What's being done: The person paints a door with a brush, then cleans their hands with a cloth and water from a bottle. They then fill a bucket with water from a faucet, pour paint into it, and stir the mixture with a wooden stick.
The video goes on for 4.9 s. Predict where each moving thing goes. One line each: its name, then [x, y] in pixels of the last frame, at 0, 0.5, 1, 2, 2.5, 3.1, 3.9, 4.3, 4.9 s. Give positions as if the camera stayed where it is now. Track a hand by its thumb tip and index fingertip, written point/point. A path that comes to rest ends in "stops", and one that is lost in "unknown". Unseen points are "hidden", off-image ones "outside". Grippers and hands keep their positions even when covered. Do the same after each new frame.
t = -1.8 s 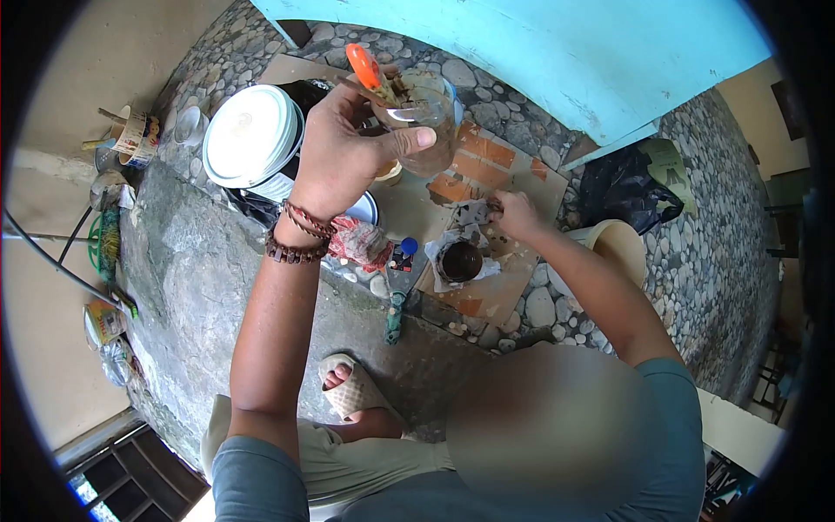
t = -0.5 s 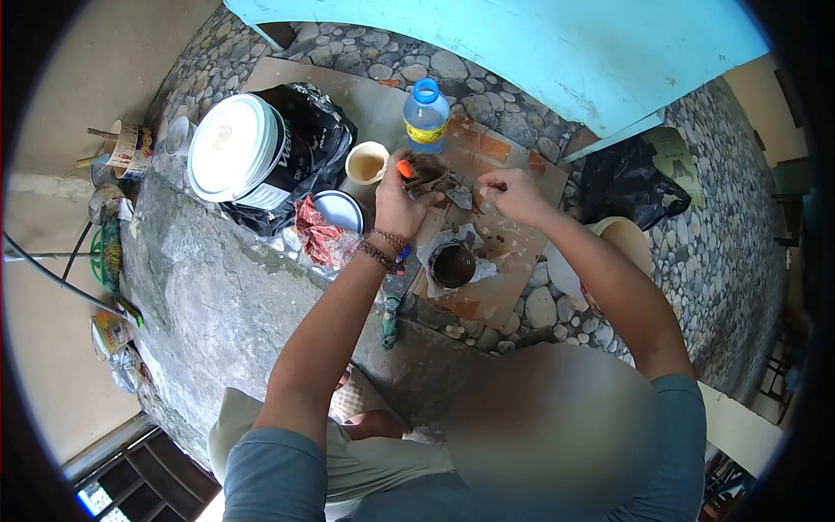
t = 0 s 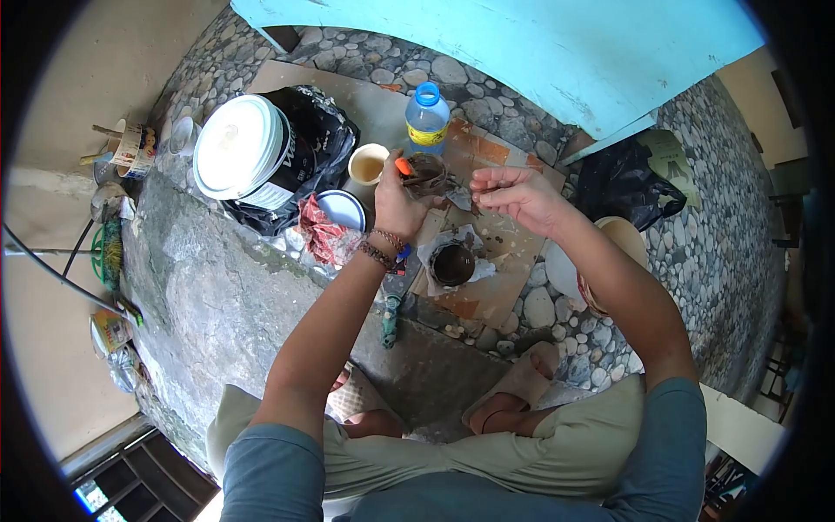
red and white rag: [325, 234] [325, 234] [284, 267] [553, 110] [581, 176] outside [233, 142] [239, 201] [223, 169]
plastic bottle with yellow label: [427, 120] [427, 120] [427, 120] [427, 120] [433, 105] [362, 22] [281, 103] [236, 135] [261, 125]
left hand: [436, 198]/[403, 152] [335, 172]/[328, 162] [301, 205]/[295, 193] [415, 113]/[389, 75] [448, 125]/[437, 82] [399, 71]/outside [255, 169]/[268, 51] [225, 177]/[261, 91] [240, 175]/[271, 76]
right hand: [487, 191]/[473, 180] [443, 204]/[442, 207] [334, 253]/[329, 240] [578, 58]/[556, 74] [607, 171]/[604, 150] outside [381, 57]/[373, 31] [376, 77]/[351, 61] [344, 77]/[338, 64]

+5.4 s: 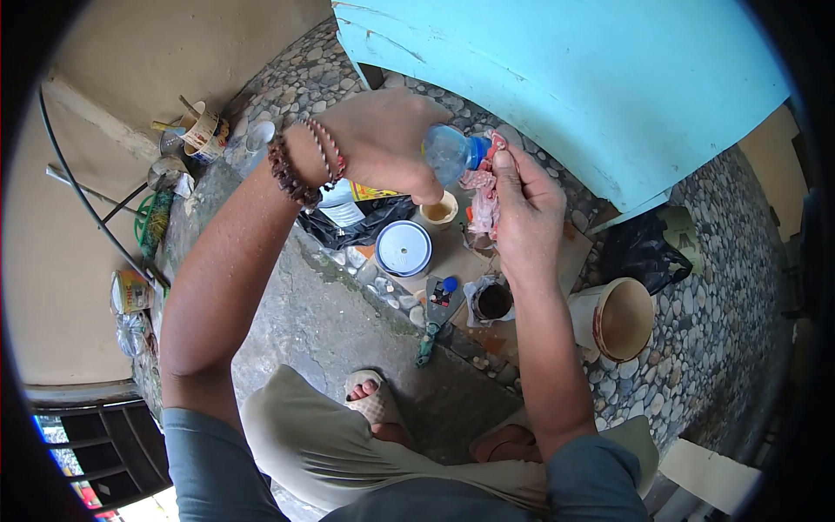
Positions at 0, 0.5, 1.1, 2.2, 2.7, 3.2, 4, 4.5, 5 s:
red and white rag: [484, 193] [554, 143] [600, 202] [555, 223] [508, 135] [486, 152] [479, 173] [459, 181] [501, 192]
plastic bottle with yellow label: [431, 159] [492, 138] [532, 151] [507, 163] stops
small dark tin wrapped in paper: [492, 301] [492, 301] [492, 301] [492, 301] [492, 301] [492, 301] [524, 288] [543, 226] [544, 227]
left hand: [413, 189]/[433, 134] [496, 173]/[509, 115] [546, 166]/[542, 122] [544, 208]/[543, 193] [470, 113]/[486, 116] [469, 105]/[482, 117] [470, 100]/[479, 111] [457, 129]/[470, 125] [490, 141]/[505, 169]
right hand: [503, 149]/[488, 138] [566, 132]/[562, 121] [616, 193]/[601, 173] [573, 184]/[556, 184] [465, 189]/[476, 126] [539, 213]/[537, 183] [499, 299]/[525, 284] [521, 234]/[548, 228] [561, 202]/[573, 175]

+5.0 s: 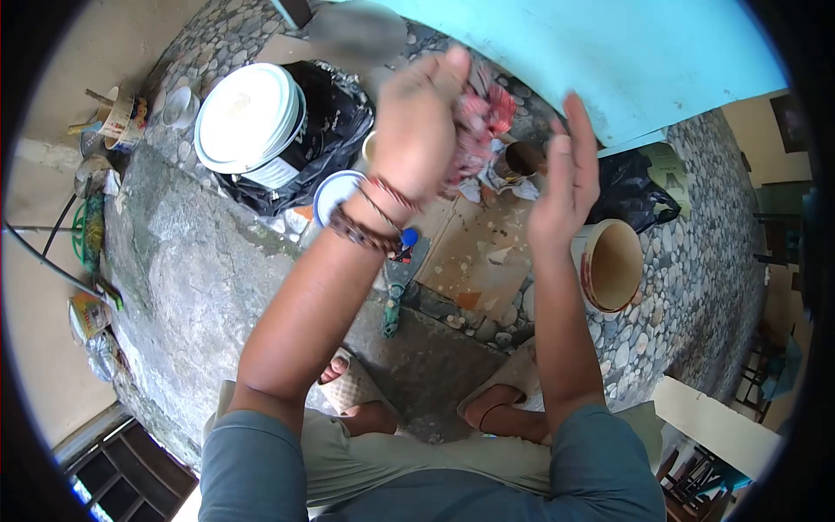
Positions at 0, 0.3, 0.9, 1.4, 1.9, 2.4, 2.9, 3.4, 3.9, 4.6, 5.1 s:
red and white rag: [478, 124] [474, 148] [466, 198] [470, 130] [445, 143] [437, 99] [464, 131] [393, 89] [448, 136] [435, 172] [443, 187]
left hand: [458, 52]/[482, 92] [404, 53]/[464, 41] [393, 66]/[420, 55] [467, 103]/[459, 131] [456, 115]/[462, 116] [427, 80]/[432, 88] [492, 138]/[479, 118] [397, 95]/[407, 97] [454, 144]/[446, 142] [420, 143]/[430, 143] [439, 172]/[441, 168]
right hand: [564, 139]/[574, 102] [461, 163]/[480, 64] [504, 145]/[489, 111] [518, 113]/[512, 88] [604, 110]/[537, 76] [627, 137]/[543, 52] [529, 95]/[493, 53] [447, 180]/[459, 100] [475, 148]/[457, 117] [440, 129]/[437, 119] [459, 151]/[442, 162]

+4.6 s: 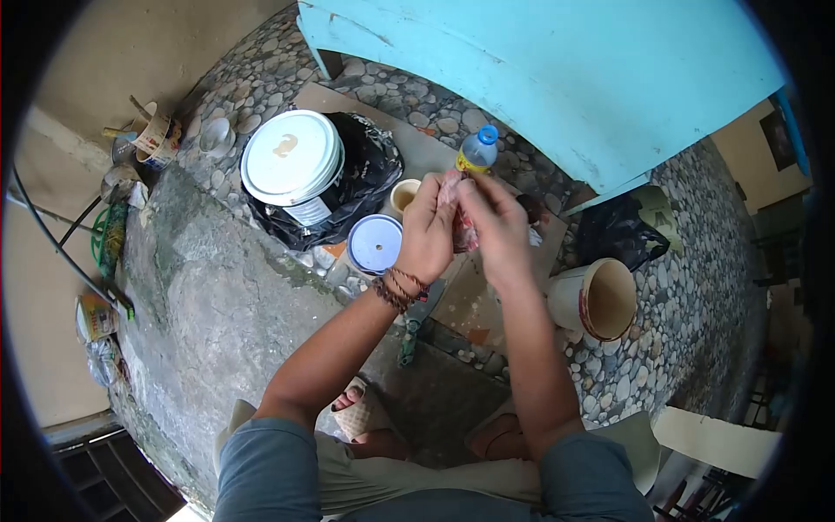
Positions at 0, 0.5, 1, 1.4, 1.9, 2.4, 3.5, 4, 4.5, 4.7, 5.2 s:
red and white rag: [461, 215] [465, 228] [466, 215] [474, 246] [485, 241] [469, 225] [473, 239] [462, 241] [452, 242] [468, 226] [474, 297]
left hand: [450, 192]/[457, 192] [463, 216]/[464, 213] [454, 204]/[467, 185] [472, 209]/[474, 211] [488, 218]/[486, 209] [459, 189]/[458, 201] [454, 191]/[465, 201] [448, 172]/[449, 187] [445, 165]/[446, 188] [448, 164]/[441, 183] [427, 146]/[417, 162]
right hand: [468, 182]/[463, 174] [478, 200]/[464, 209] [475, 204]/[470, 197] [481, 199]/[475, 220] [497, 195]/[490, 210] [484, 210]/[475, 188] [561, 214]/[507, 159] [465, 215]/[457, 176] [452, 220]/[453, 194] [486, 213]/[482, 202] [423, 279]/[433, 264]

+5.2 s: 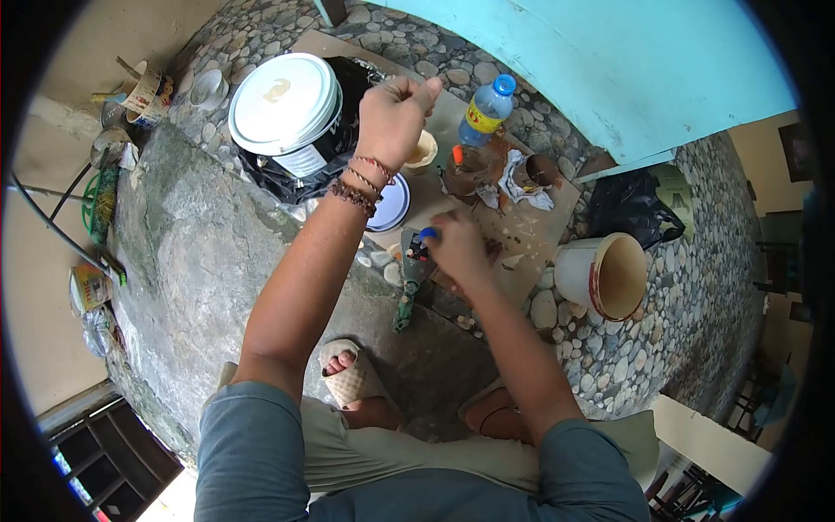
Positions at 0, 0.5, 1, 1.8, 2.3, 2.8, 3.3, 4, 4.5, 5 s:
blue bottle cap: [428, 236] [478, 234] [477, 234] [551, 275] [548, 281] [544, 82] hidden hidden hidden hidden
left hand: [437, 88]/[425, 106] [483, 89]/[455, 92] [494, 123]/[497, 76] [502, 123]/[500, 76] [498, 122]/[501, 78] [499, 118]/[499, 81] [497, 117]/[501, 81] [497, 118]/[501, 84] [498, 114]/[502, 79] [493, 118]/[495, 81]
right hand: [425, 238]/[436, 222] [479, 218]/[478, 217] [530, 225]/[528, 222] [527, 287]/[544, 276] [541, 283]/[553, 283] [538, 89]/[557, 77] [507, 95]/[504, 72] [503, 98]/[508, 96] [492, 75]/[508, 96] [491, 76]/[508, 98]

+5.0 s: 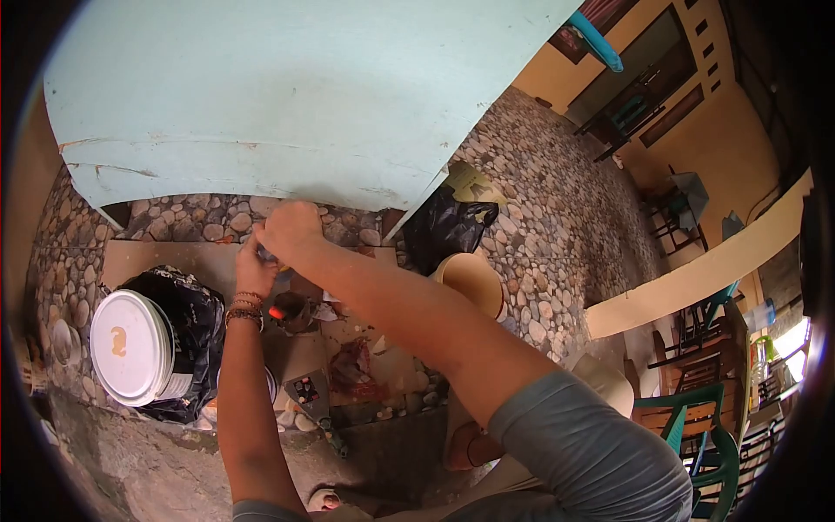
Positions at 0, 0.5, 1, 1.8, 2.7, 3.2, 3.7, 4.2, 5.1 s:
red and white rag: [355, 371] [355, 371] [346, 375] [350, 384] [310, 386] [269, 404] [272, 403] [275, 402] [284, 388]
left hand: [284, 257]/[268, 222] [281, 248]/[247, 199] [270, 324]/[251, 352] [319, 385]/[331, 382] [290, 397]/[301, 391] [222, 398]/[253, 395] [247, 416]/[249, 401] [214, 403]/[224, 378] [237, 405]/[244, 385]
right hand: [260, 226]/[284, 233] [335, 228]/[342, 233] [340, 375]/[335, 359] [340, 383]/[338, 385] [287, 381]/[282, 371] [271, 443]/[251, 411] [219, 450]/[200, 381] [260, 396]/[201, 362] [254, 399]/[244, 374]

